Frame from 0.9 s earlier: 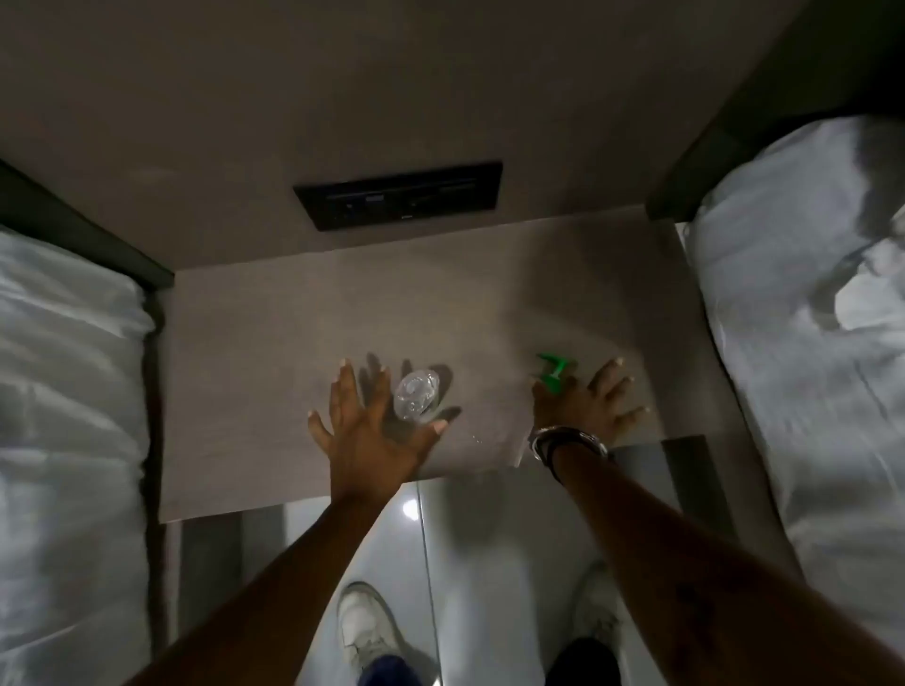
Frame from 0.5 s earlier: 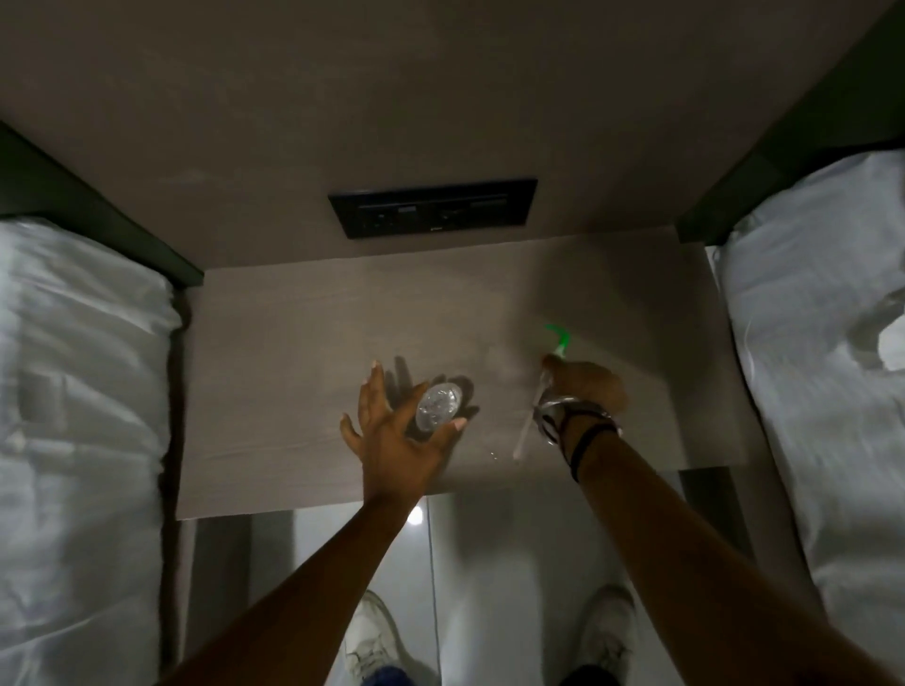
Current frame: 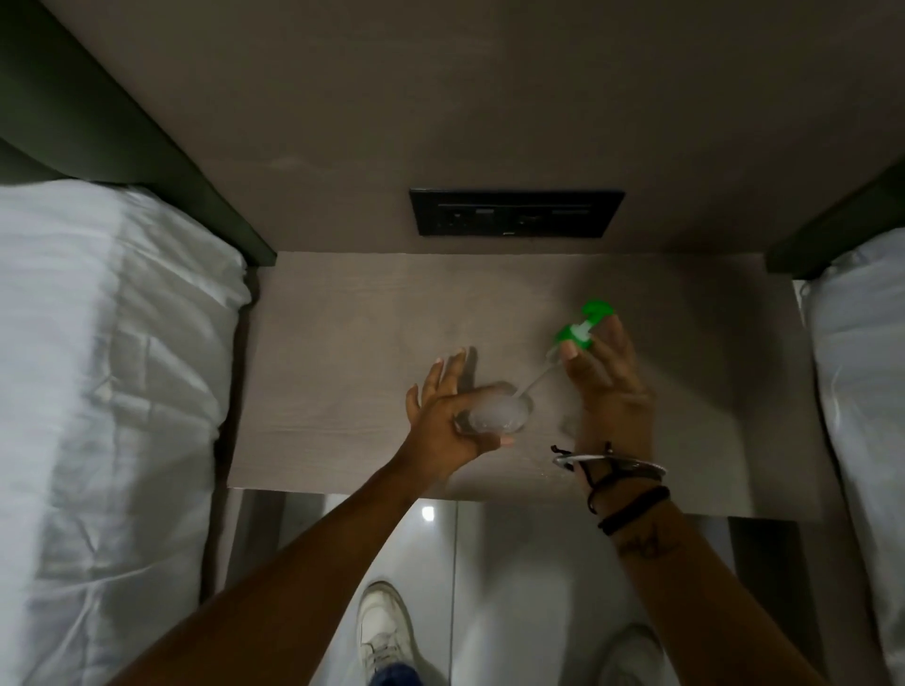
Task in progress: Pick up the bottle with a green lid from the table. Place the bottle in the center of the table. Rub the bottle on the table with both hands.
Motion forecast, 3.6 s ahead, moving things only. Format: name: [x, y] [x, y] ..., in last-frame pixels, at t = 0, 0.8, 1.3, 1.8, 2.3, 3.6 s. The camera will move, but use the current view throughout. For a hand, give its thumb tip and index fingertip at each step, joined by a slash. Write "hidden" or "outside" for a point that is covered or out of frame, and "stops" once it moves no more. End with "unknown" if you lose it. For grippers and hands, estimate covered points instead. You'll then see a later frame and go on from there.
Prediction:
green pump lid with tube: [583, 328] [495, 405] [504, 397] [509, 401] [498, 401] [511, 401]
right hand: [560, 347]/[583, 317] [486, 417]/[496, 367] [478, 426]/[504, 385] [480, 426]/[502, 373] [477, 418]/[501, 392] [487, 423]/[507, 378]

